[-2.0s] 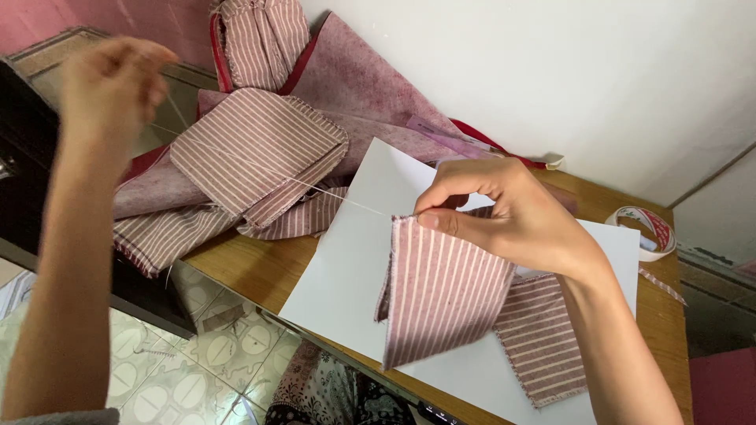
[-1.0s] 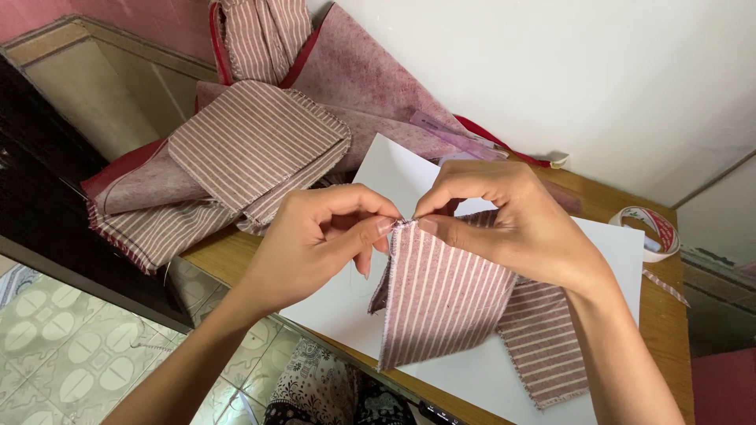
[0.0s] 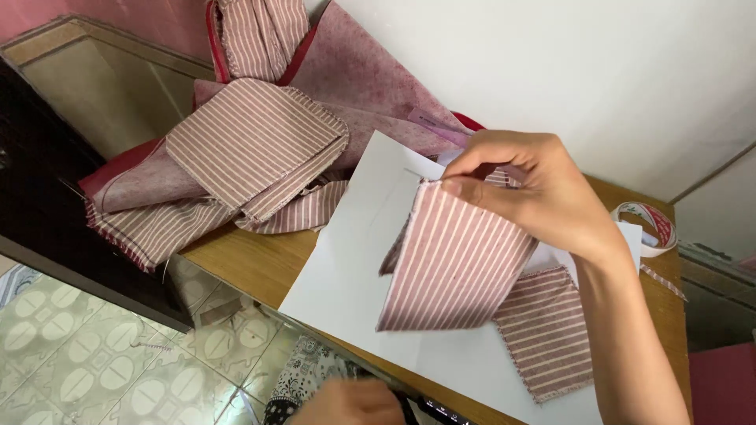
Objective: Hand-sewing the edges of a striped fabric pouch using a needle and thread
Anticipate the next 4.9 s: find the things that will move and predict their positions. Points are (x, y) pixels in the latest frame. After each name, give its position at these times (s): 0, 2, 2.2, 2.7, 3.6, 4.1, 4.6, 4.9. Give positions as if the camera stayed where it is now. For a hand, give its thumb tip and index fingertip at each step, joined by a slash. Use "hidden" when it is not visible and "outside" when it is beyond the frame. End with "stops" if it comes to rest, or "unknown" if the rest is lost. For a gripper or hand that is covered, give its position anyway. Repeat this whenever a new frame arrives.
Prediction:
striped fabric pouch: (451, 257) (457, 273) (456, 266) (458, 270) (456, 272) (446, 284) stops
sewing needle with white thread: (415, 174) (401, 188) (402, 182) (403, 183) (397, 187) (381, 211) (391, 207) (407, 203)
wooden desk drawer: (348, 359) (320, 382) (320, 382) (326, 385) (356, 358) stops
left hand: (405, 424)/(384, 405) outside/(456, 392) (389, 418)/(396, 392) outside (363, 398)/(364, 367) (354, 207)/(370, 200) (368, 198)/(388, 187) (401, 202)/(409, 209)
right hand: (444, 186)/(441, 187) (428, 193)/(425, 195) (428, 191)/(424, 191) (428, 190)/(424, 189) (424, 195)/(420, 195) (406, 220)/(403, 218) (404, 210)/(404, 213) (413, 203)/(406, 206)

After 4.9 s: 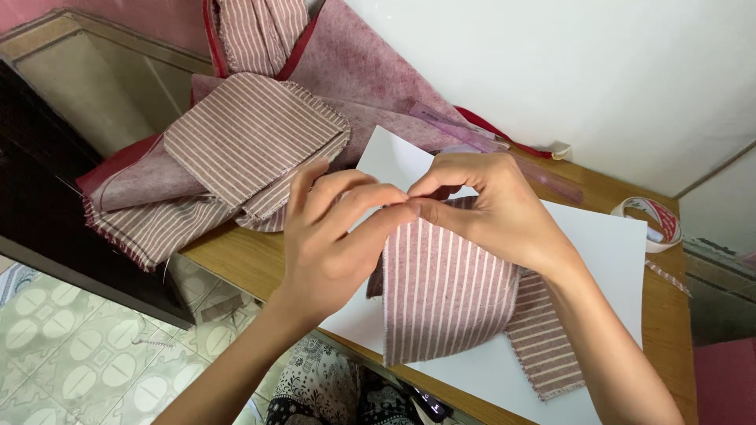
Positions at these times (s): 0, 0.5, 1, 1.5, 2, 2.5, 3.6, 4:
striped fabric pouch: (446, 283) (465, 230) (447, 242) (447, 250) (445, 250) (445, 254) (417, 270) (417, 283)
sewing needle with white thread: (409, 203) (341, 278) (389, 192) (419, 171) (420, 169) (417, 172) (388, 183) (291, 90)
left hand: (402, 202)/(411, 209) (327, 278)/(336, 282) (371, 201)/(380, 199) (405, 187)/(409, 186) (402, 187)/(413, 176) (398, 191)/(411, 178) (388, 169)/(379, 192) (279, 91)/(294, 104)
right hand: (414, 203)/(407, 205) (482, 138)/(473, 139) (449, 152)/(446, 154) (444, 166)/(442, 170) (441, 167)/(440, 173) (436, 170)/(436, 178) (401, 195)/(402, 192) (405, 215)/(401, 208)

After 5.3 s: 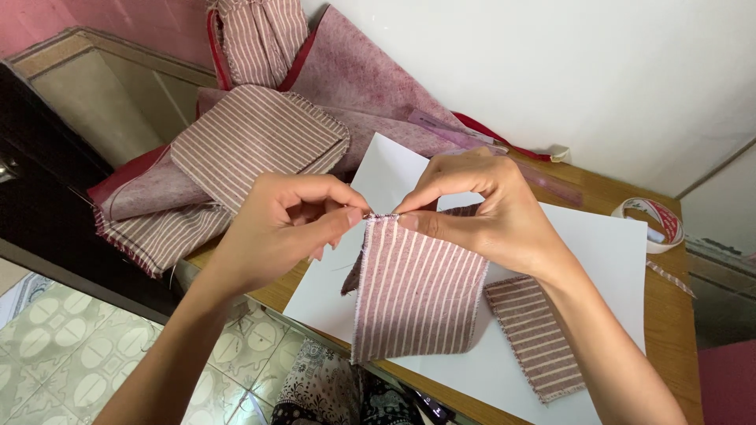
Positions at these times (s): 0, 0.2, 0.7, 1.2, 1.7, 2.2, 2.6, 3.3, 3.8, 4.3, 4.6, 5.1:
striped fabric pouch: (417, 286) (418, 287) (415, 295) (405, 296) (409, 291) (404, 293) (405, 295) (405, 298) (407, 294) (417, 290) (445, 229) (428, 233)
sewing needle with white thread: (370, 214) (372, 217) (376, 222) (376, 214) (376, 209) (380, 209) (380, 210) (379, 217) (381, 211) (421, 210) (335, 243) (356, 198)
left hand: (357, 212)/(368, 220) (359, 212)/(371, 221) (367, 218)/(378, 224) (372, 217)/(385, 216) (369, 210)/(380, 219) (373, 210)/(385, 216) (375, 213)/(386, 218) (378, 216)/(384, 222) (369, 205)/(387, 211) (423, 227)/(416, 226) (334, 256)/(333, 268) (339, 210)/(345, 218)
right hand: (399, 220)/(395, 216) (399, 220)/(396, 217) (401, 221)/(399, 224) (402, 213)/(405, 219) (407, 211)/(403, 211) (407, 210)/(408, 213) (408, 212)/(408, 215) (402, 219)/(404, 222) (399, 214)/(399, 219) (404, 201)/(405, 203) (460, 143)/(459, 145) (437, 155)/(435, 156)

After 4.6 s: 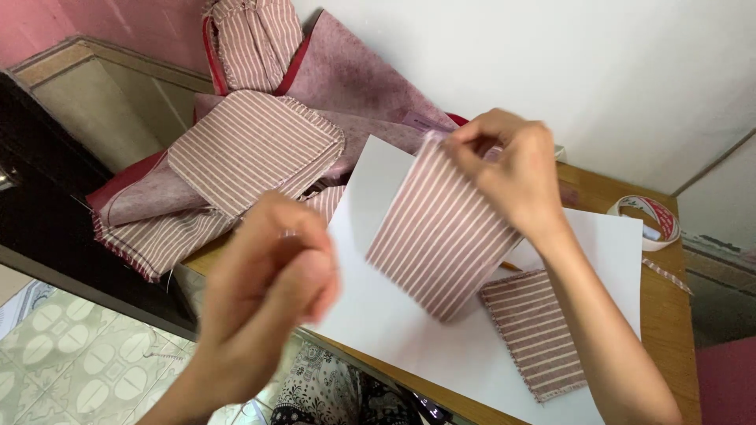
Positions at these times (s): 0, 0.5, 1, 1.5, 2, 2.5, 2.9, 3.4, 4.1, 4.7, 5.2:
striped fabric pouch: (439, 230) (421, 235) (417, 249) (416, 251) (417, 252) (415, 250) (416, 251) (410, 255) (400, 241) (383, 187) (409, 223)
sewing needle with white thread: (324, 246) (346, 201) (395, 181) (393, 182) (394, 180) (392, 180) (394, 180) (391, 174) (404, 148) (394, 93) (406, 115)
left hand: (322, 259)/(321, 271) (329, 214)/(336, 221) (377, 199)/(390, 190) (375, 196)/(385, 188) (375, 194)/(389, 182) (372, 195)/(388, 179) (374, 195)/(389, 181) (379, 185)/(370, 174) (387, 154)/(388, 154) (395, 95)/(397, 106) (392, 123)/(400, 130)
right hand: (452, 144)/(451, 147) (429, 157)/(426, 159) (417, 173)/(415, 181) (414, 178)/(413, 183) (415, 177)/(415, 182) (416, 180)/(414, 184) (411, 180)/(411, 184) (393, 189)/(396, 184) (435, 191)/(438, 173) (450, 194)/(451, 191) (449, 159)/(449, 156)

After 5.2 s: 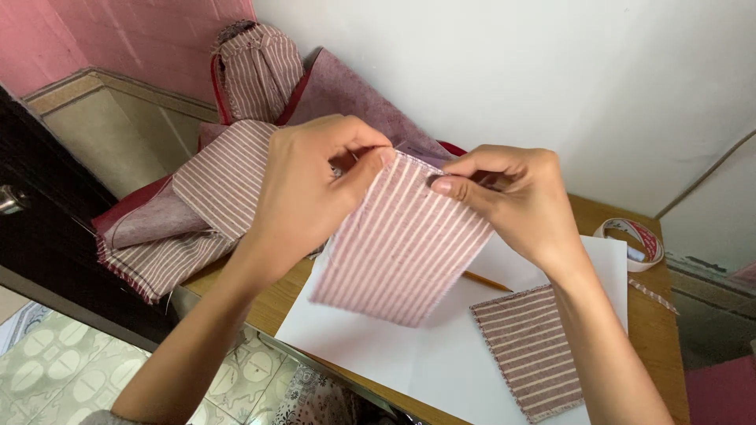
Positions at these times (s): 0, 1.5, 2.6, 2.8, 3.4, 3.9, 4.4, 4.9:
striped fabric pouch: (399, 242) (488, 241) (506, 221) (507, 216) (506, 226) (500, 230) (495, 213) (543, 206)
sewing needle with white thread: (396, 145) (323, 35) (501, 154) (503, 153) (506, 156) (510, 148) (520, 147) (543, 164)
left hand: (383, 153)/(390, 159) (325, 33)/(325, 41) (495, 158)/(511, 168) (498, 152)/(513, 163) (494, 156)/(509, 163) (506, 148)/(493, 161) (522, 139)/(522, 138) (541, 165)/(535, 180)
right hand: (436, 184)/(436, 181) (500, 179)/(492, 179) (531, 160)/(523, 156) (532, 157)/(524, 154) (532, 161)/(524, 164) (537, 156)/(530, 161) (523, 151)/(515, 157) (548, 143)/(539, 143)

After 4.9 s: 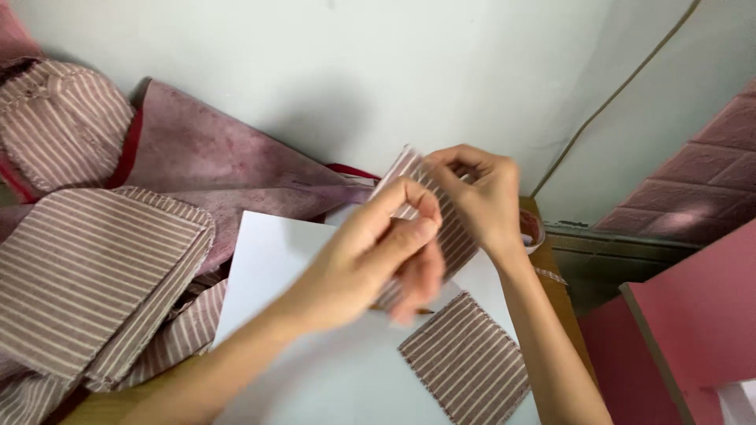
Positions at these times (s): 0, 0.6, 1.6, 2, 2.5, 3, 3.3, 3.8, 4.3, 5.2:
striped fabric pouch: (443, 230) (423, 216) (411, 237) (406, 231) (404, 229) (405, 223) (399, 230) (382, 249) (386, 239) (400, 259)
sewing needle with white thread: (435, 221) (352, 154) (401, 174) (391, 180) (393, 175) (403, 161) (392, 158) (377, 181) (358, 171) (315, 125)
left hand: (433, 225)/(431, 237) (339, 163)/(353, 161) (386, 187)/(396, 183) (382, 189)/(381, 199) (378, 182)/(390, 186) (383, 182)/(379, 209) (379, 183)/(379, 205) (375, 181)/(377, 190) (345, 152)/(343, 160) (300, 133)/(317, 123)
right hand: (433, 165)/(425, 167) (461, 142)/(456, 151) (419, 172)/(414, 175) (405, 176)/(405, 177) (407, 174)/(403, 177) (414, 162)/(411, 169) (401, 179)/(396, 180) (387, 195)/(384, 195) (400, 192)/(396, 190) (418, 187)/(408, 197)

